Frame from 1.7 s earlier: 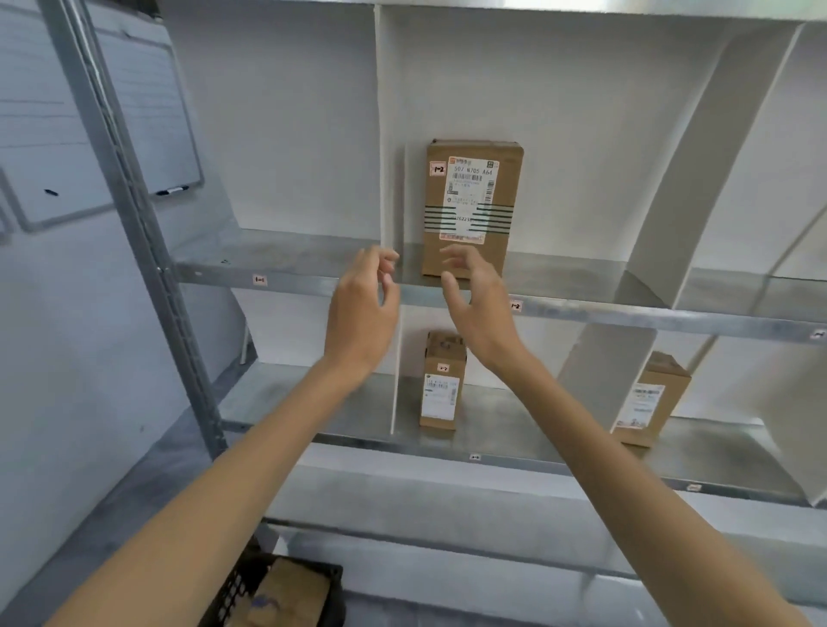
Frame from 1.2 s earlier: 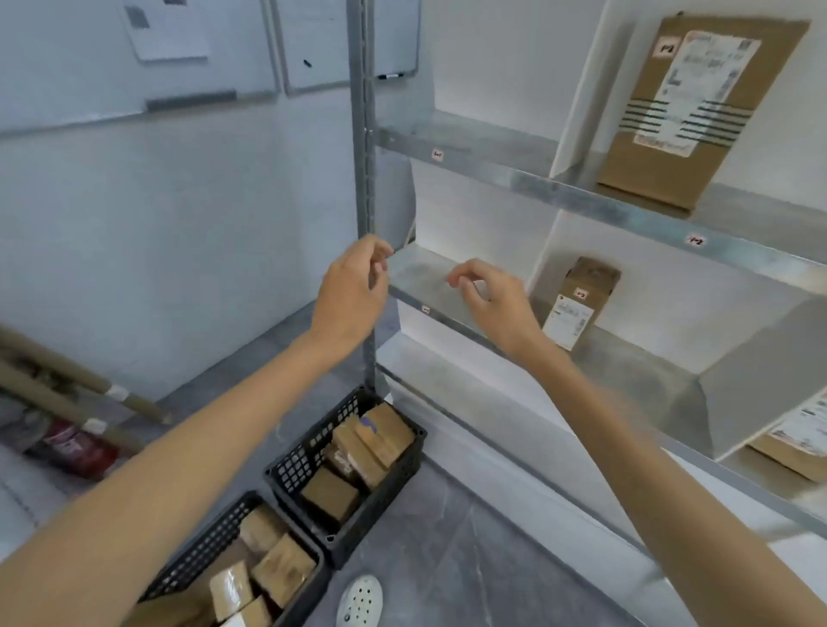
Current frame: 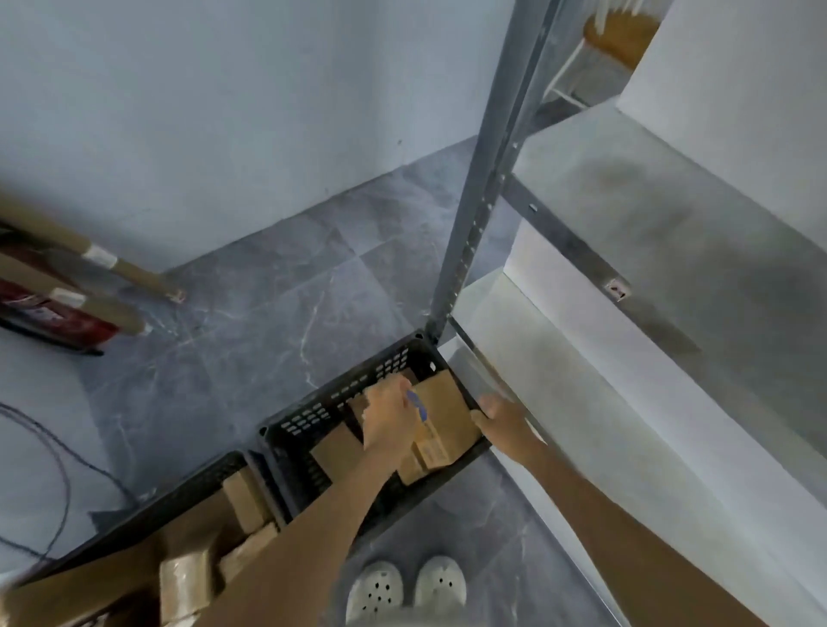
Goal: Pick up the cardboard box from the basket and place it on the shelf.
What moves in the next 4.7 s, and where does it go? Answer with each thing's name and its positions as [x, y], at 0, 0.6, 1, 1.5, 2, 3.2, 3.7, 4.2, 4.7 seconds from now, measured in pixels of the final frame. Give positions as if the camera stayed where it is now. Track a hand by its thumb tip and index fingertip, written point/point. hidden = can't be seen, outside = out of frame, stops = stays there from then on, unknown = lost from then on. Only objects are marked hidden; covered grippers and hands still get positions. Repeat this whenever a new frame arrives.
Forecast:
cardboard box with blue tape: [442, 414] [432, 417] [433, 374] [503, 63] hidden hidden hidden hidden hidden
left hand: [408, 398]/[421, 407] [417, 435]/[411, 423] [400, 387]/[407, 378] [416, 75]/[404, 68] unknown
right hand: [471, 413]/[474, 409] [436, 434]/[455, 401] [439, 382]/[452, 345] [623, 51]/[569, 24] unknown

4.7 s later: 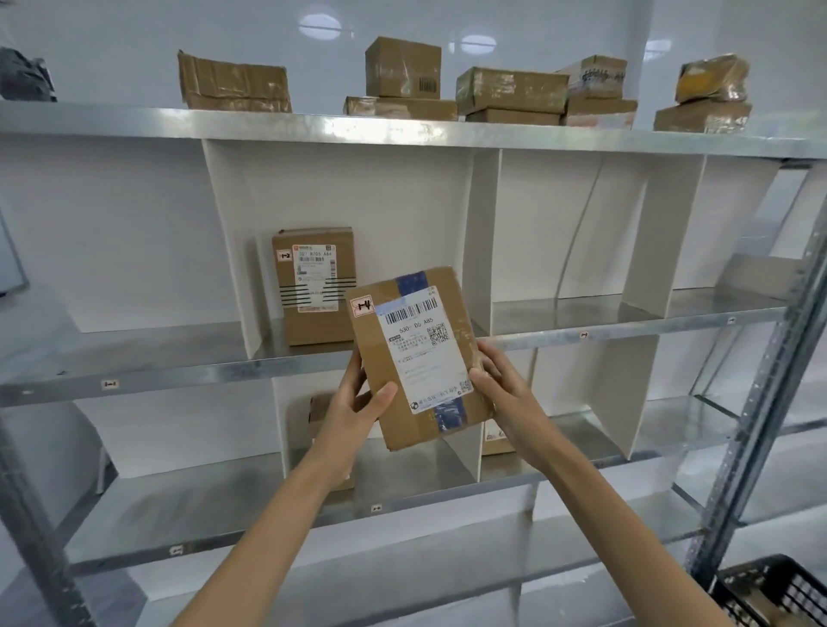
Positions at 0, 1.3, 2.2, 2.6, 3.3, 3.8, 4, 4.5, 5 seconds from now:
cardboard box with blue tape: [417, 358] [795, 367] outside [787, 268] [698, 264] [690, 264] [696, 263] [783, 253] hidden
left hand: [402, 384]/[374, 343] [748, 379]/[721, 352] outside/[820, 305] [766, 289]/[752, 259] [676, 279]/[672, 270] [666, 278]/[655, 268] [680, 285]/[661, 266] [734, 261]/[739, 243] [554, 475]/[545, 457]
right hand: [466, 366]/[466, 338] outside outside [809, 275]/[811, 273] [695, 286]/[703, 262] [683, 285]/[689, 262] [684, 284]/[688, 263] [754, 242]/[752, 225] [574, 393]/[563, 392]

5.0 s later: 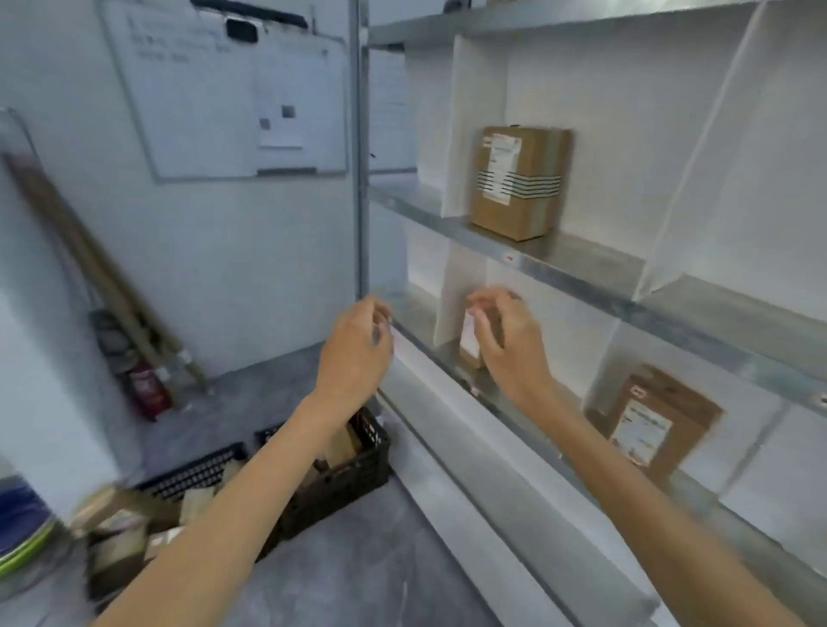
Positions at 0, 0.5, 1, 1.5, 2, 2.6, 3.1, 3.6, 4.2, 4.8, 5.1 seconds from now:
tall cardboard box with clear tape: [340, 443] [340, 443] [340, 443] [340, 443] [325, 448] [306, 349] [280, 217] [295, 166] [388, 180] [471, 203] [488, 203]
left hand: [381, 326]/[392, 316] [243, 358]/[250, 356] [245, 345]/[251, 344] [276, 392]/[283, 394] [325, 446]/[312, 447] [289, 353]/[291, 346] [262, 217]/[268, 231] [285, 173]/[281, 172] [352, 192]/[366, 177] [427, 225]/[442, 206] [442, 221]/[460, 204]
right hand: [477, 311]/[467, 302] [329, 345]/[322, 350] [310, 345]/[307, 349] [316, 389]/[326, 387] [330, 446]/[337, 444] [316, 349]/[319, 343] [296, 223]/[298, 214] [275, 176]/[327, 168] [362, 200]/[414, 186] [436, 227]/[493, 210] [451, 227]/[514, 218]

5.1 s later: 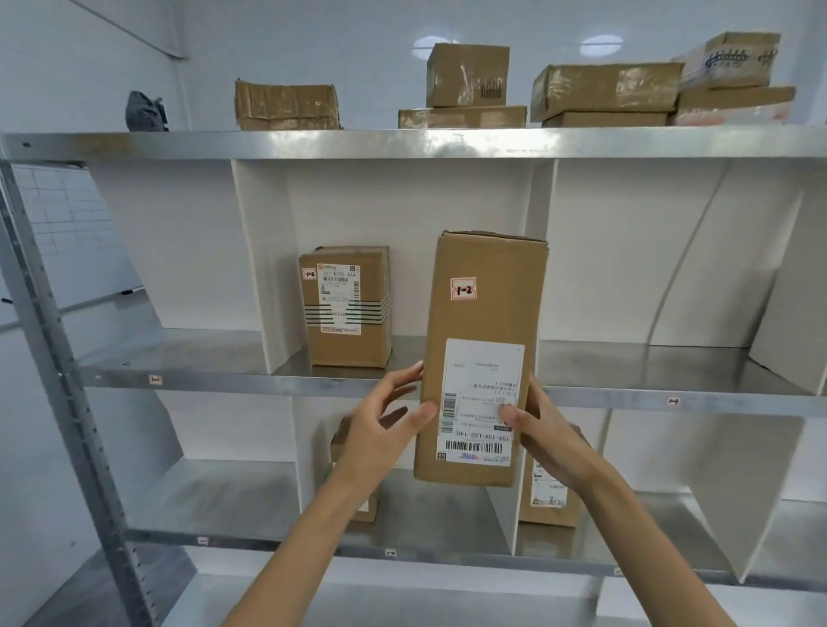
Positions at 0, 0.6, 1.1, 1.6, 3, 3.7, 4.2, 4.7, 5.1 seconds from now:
tall cardboard box with clear tape: [481, 358] [454, 355] [443, 363] [444, 309] [457, 298] [441, 298] stops
left hand: [445, 403]/[426, 366] [416, 402]/[410, 359] [411, 401]/[404, 367] [411, 346]/[405, 322] [424, 324]/[414, 306] [87, 470]/[93, 460] outside outside outside
right hand: [495, 414]/[490, 359] [472, 396]/[488, 350] [465, 396]/[470, 368] [461, 345]/[462, 325] [464, 319]/[492, 299] [158, 455]/[168, 420] outside outside outside

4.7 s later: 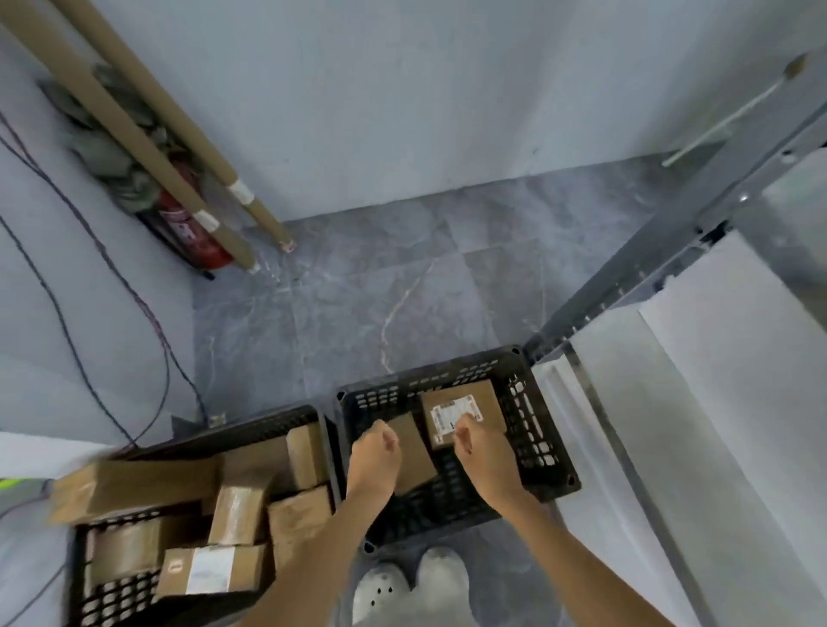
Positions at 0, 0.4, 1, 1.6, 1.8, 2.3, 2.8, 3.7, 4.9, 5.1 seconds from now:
small plain cardboard box with white label: [410, 454] [401, 452] [416, 404] outside hidden hidden hidden hidden hidden hidden
left hand: [390, 442]/[398, 447] [397, 465]/[379, 462] [402, 435]/[394, 421] outside unknown
right hand: [457, 433]/[460, 441] [421, 464]/[428, 457] [433, 423]/[449, 424] outside unknown

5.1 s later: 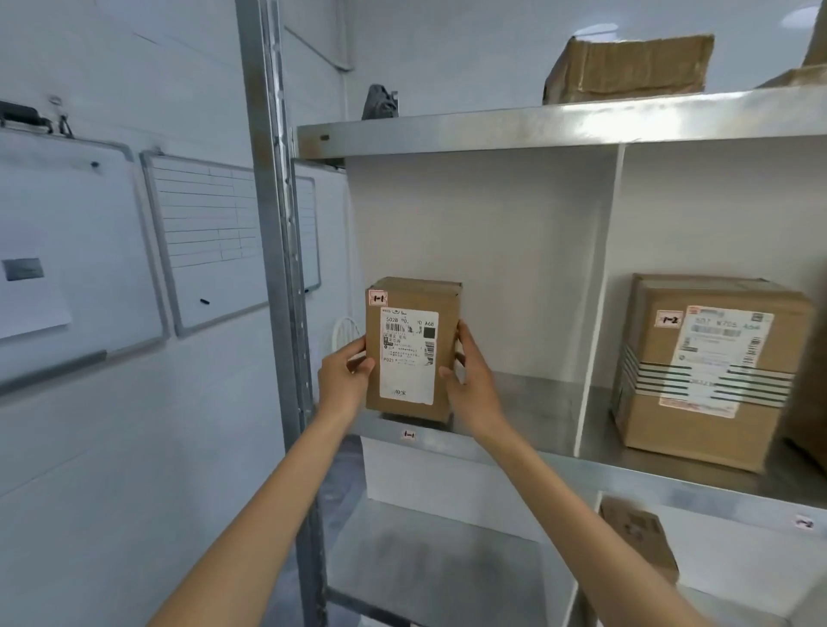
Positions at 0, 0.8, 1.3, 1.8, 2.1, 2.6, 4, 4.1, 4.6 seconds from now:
small plain cardboard box with white label: [411, 349] [396, 342] [405, 339] stops
left hand: [369, 358]/[373, 333] [360, 351]/[367, 347] [364, 331]/[360, 315] [348, 437]/[352, 413] outside outside outside outside outside
right hand: [445, 366]/[448, 317] [417, 363]/[431, 322] [434, 330]/[458, 294] [468, 425]/[465, 377] outside outside outside outside outside/[259, 626]

